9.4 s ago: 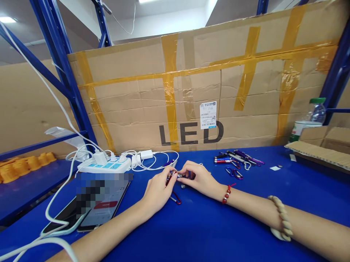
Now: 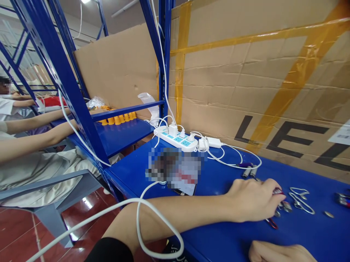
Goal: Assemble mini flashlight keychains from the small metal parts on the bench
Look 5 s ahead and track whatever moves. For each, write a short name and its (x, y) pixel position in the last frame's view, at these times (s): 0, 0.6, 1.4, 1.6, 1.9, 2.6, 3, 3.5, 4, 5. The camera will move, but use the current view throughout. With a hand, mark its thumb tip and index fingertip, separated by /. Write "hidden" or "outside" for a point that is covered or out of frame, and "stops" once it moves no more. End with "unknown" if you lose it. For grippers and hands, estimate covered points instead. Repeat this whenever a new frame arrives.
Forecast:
red mini flashlight body: (277, 192) (277, 191) (256, 178) (254, 177) (257, 178) (266, 183) (272, 184) (268, 182) (267, 182) (266, 185)
dark mini flashlight body: hidden hidden (307, 201) (291, 194) (287, 196) (291, 195) (307, 199) (302, 196) (301, 194) (297, 199)
left hand: (287, 196)/(280, 190) (287, 196)/(279, 189) (267, 176)/(265, 177) (266, 177)/(264, 178) (267, 182)/(268, 180) (281, 187)/(280, 185) (286, 187)/(284, 186) (281, 186)/(281, 181) (279, 187)/(279, 184) (272, 190)/(273, 187)

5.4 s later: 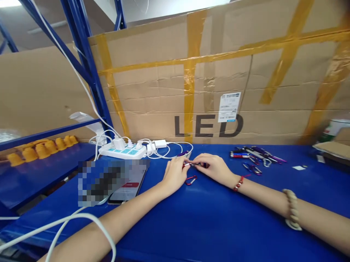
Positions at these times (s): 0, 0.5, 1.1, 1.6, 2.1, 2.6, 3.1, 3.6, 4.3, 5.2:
red mini flashlight body: (186, 164) (189, 163) (190, 163) (189, 163) (192, 167) (194, 170) (192, 166) (191, 165) (184, 163) (186, 163)
dark mini flashlight body: (202, 164) (208, 163) (211, 163) (212, 163) (213, 164) hidden hidden hidden (204, 166) (201, 166)
left hand: (188, 165)/(191, 163) (193, 163)/(195, 164) (195, 164)/(198, 159) (194, 163)/(198, 160) (195, 166)/(200, 167) (197, 169)/(197, 171) (196, 166)/(200, 161) (195, 165)/(197, 167) (191, 160)/(191, 159) (192, 161)/(192, 160)
right hand: (196, 165)/(191, 164) (199, 161)/(192, 159) (201, 161)/(195, 160) (199, 163)/(195, 161) (199, 167)/(200, 169) (201, 171)/(205, 173) (198, 165)/(198, 167) (197, 164)/(198, 162) (197, 169)/(196, 165) (197, 169)/(194, 159)

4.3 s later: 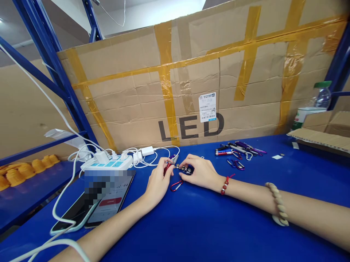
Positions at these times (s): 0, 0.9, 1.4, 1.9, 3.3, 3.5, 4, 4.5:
red mini flashlight body: (167, 169) (168, 169) (168, 169) (168, 170) (174, 169) (173, 169) (174, 174) hidden
left hand: (172, 165)/(173, 164) (174, 166)/(174, 165) (177, 169)/(175, 168) (177, 168)/(177, 165) (178, 168)/(183, 167) (177, 167)/(183, 168) (179, 173)/(181, 177) (181, 176)/(183, 174)
right hand: (181, 173)/(180, 169) (181, 173)/(179, 164) (184, 170)/(183, 167) (181, 171)/(179, 169) (181, 167)/(178, 167) (181, 170)/(176, 169) (185, 157)/(181, 158) (189, 160)/(183, 159)

